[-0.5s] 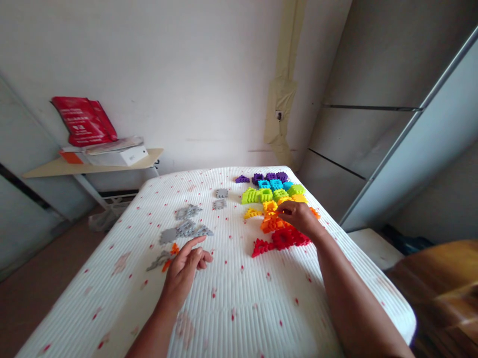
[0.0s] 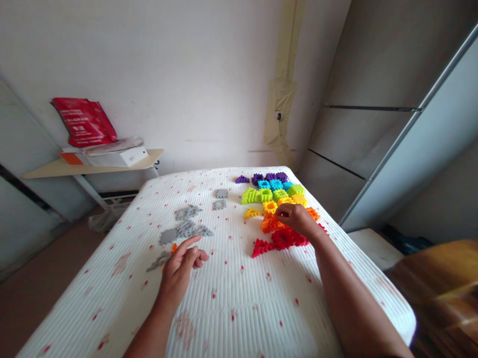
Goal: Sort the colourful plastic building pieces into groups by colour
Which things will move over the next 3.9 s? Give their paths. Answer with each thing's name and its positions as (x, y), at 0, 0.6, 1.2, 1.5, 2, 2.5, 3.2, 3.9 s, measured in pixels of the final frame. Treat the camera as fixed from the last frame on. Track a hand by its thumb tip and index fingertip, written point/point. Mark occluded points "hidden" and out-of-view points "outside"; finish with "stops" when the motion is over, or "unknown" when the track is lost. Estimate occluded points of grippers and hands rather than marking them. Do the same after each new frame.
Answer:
orange triangle piece: (174, 249) (173, 253) (172, 256) (175, 254) (196, 248) (214, 267) (219, 268) (271, 218)
grey triangle piece: (158, 262) (158, 262) (169, 258) (175, 257) (183, 255) (204, 276) (204, 276) (194, 266)
left hand: (197, 247)/(200, 239) (192, 247)/(195, 237) (173, 268)/(176, 253) (172, 259)/(176, 256) (190, 251)/(191, 252) (214, 263)/(215, 266) (216, 263)/(219, 266) (200, 247)/(201, 244)
right hand: (281, 217)/(277, 219) (280, 218)/(277, 218) (280, 208)/(279, 209) (275, 211)/(274, 213) (252, 232)/(248, 233) (227, 265)/(221, 264) (230, 266)/(226, 264) (281, 213)/(275, 213)

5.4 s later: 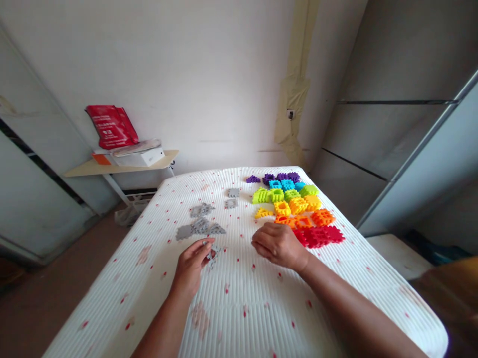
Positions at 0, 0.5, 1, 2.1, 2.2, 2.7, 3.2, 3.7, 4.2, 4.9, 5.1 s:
grey triangle piece: (209, 257) (222, 253) (227, 251) (222, 249) (223, 249) (224, 254) (230, 245) (232, 244) (228, 239) (234, 240) (232, 230)
left hand: (212, 244)/(212, 241) (217, 253)/(213, 252) (221, 252)/(218, 251) (220, 250)/(221, 241) (218, 249)/(220, 241) (224, 254)/(223, 236) (224, 255)/(222, 254) (224, 255)/(224, 253) (218, 251)/(219, 248) (222, 251)/(225, 249) (222, 239)/(226, 239)
right hand: (255, 244)/(256, 248) (234, 271)/(233, 257) (241, 257)/(235, 256) (226, 276)/(225, 274) (226, 276)/(226, 275) (233, 259)/(234, 259) (240, 250)/(240, 253) (241, 248)/(240, 252) (236, 261)/(237, 264) (247, 291)/(254, 294) (245, 290)/(253, 294)

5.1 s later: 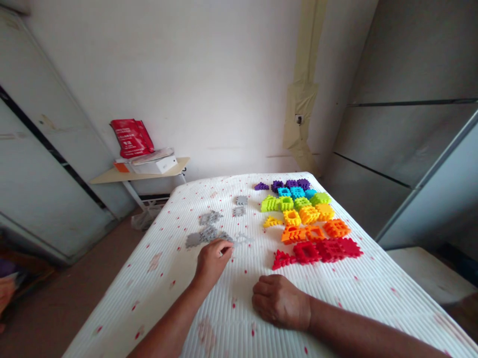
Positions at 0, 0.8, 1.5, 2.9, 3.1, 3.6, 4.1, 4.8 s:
grey triangle piece: (240, 240) (242, 226) (241, 228) (240, 229) (240, 229) hidden hidden hidden
grey triangle piece: (225, 236) (225, 236) (225, 236) (225, 236) (225, 236) (239, 228) stops
left hand: (230, 249)/(234, 249) (230, 230)/(235, 233) (229, 231)/(234, 234) (213, 245)/(214, 244) (212, 246)/(212, 247) (228, 231)/(230, 235) (233, 230)/(235, 234) (174, 242)/(177, 239)
right hand: (254, 306)/(263, 311) (252, 303)/(261, 312) (253, 302)/(261, 310) (240, 303)/(249, 311) (240, 304)/(249, 311) (241, 304)/(250, 310) (241, 304)/(249, 310) (230, 258)/(229, 263)

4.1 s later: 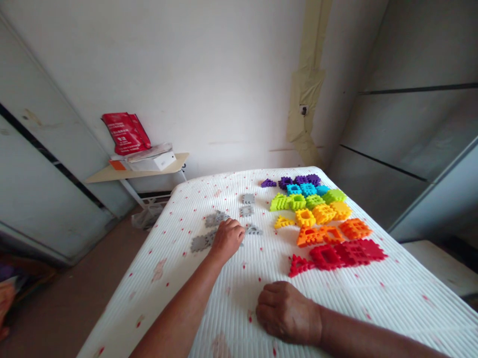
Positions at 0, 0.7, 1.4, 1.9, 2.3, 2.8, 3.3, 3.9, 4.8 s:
grey triangle piece: hidden (231, 242) (228, 243) (251, 227) stops
grey square window piece: (215, 235) (215, 235) (215, 235) (215, 235) (215, 235) (215, 235) (215, 236) (214, 231) (246, 209)
left hand: (243, 232)/(245, 236) (180, 247)/(182, 244) (175, 248)/(177, 244) (175, 247)/(178, 243) (178, 247)/(182, 244) (208, 248)/(209, 239) (212, 246)/(207, 234) (211, 242)/(209, 228) (243, 216)/(242, 205)
right hand: (259, 317)/(268, 324) (242, 265)/(241, 270) (241, 244)/(236, 245) (260, 225)/(258, 229) (260, 226)/(257, 230) (250, 234)/(246, 234) (241, 259)/(237, 260) (243, 277)/(242, 281) (248, 316)/(245, 312)

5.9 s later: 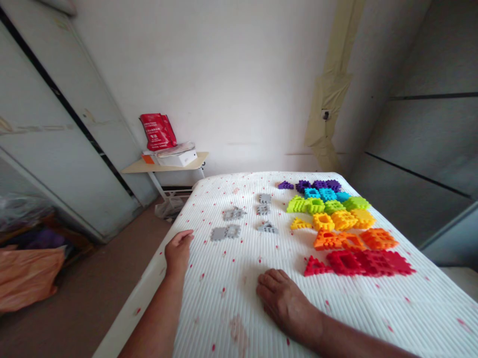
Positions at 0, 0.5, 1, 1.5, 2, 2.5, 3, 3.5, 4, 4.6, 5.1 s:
grey square window piece: (233, 231) (232, 231) (231, 231) (262, 204) (263, 206) (262, 208) (263, 209) (263, 209) (263, 209) hidden hidden
grey square window piece: (230, 214) (230, 214) (230, 214) (230, 214) (230, 214) (230, 214) (230, 214) (230, 214) (228, 214) (257, 206) (264, 206)
left hand: (190, 235)/(192, 231) (191, 237)/(194, 233) (192, 237)/(195, 233) (193, 237)/(196, 233) (193, 237)/(196, 233) (193, 236)/(196, 233) (201, 234)/(204, 230) (224, 223)/(230, 212) (225, 224)/(228, 213) (255, 214)/(256, 204) (261, 214)/(262, 206)
right hand: (262, 297)/(263, 303) (239, 240)/(237, 234) (236, 237)/(235, 229) (266, 210)/(264, 201) (270, 210)/(264, 205) (268, 210)/(264, 206) (255, 292)/(256, 296) (262, 300)/(255, 296) (261, 300)/(256, 296) (261, 302)/(259, 298) (259, 304)/(261, 298)

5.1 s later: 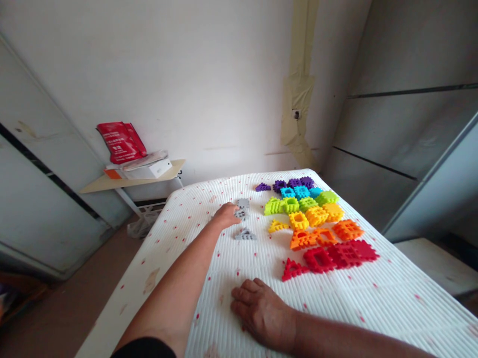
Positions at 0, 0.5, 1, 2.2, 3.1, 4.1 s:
grey square window piece: hidden hidden (213, 223) (204, 215) (240, 212) (237, 215)
left hand: (239, 221)/(240, 212) (221, 216)/(223, 208) (209, 230)/(205, 225) (205, 223)/(204, 217) (239, 221)/(237, 212) (165, 255)/(171, 251)
right hand: (237, 324)/(239, 316) (238, 322)/(239, 316) (238, 317)/(237, 316) (238, 317)/(236, 317) (237, 321)/(239, 317) (224, 282)/(226, 287)

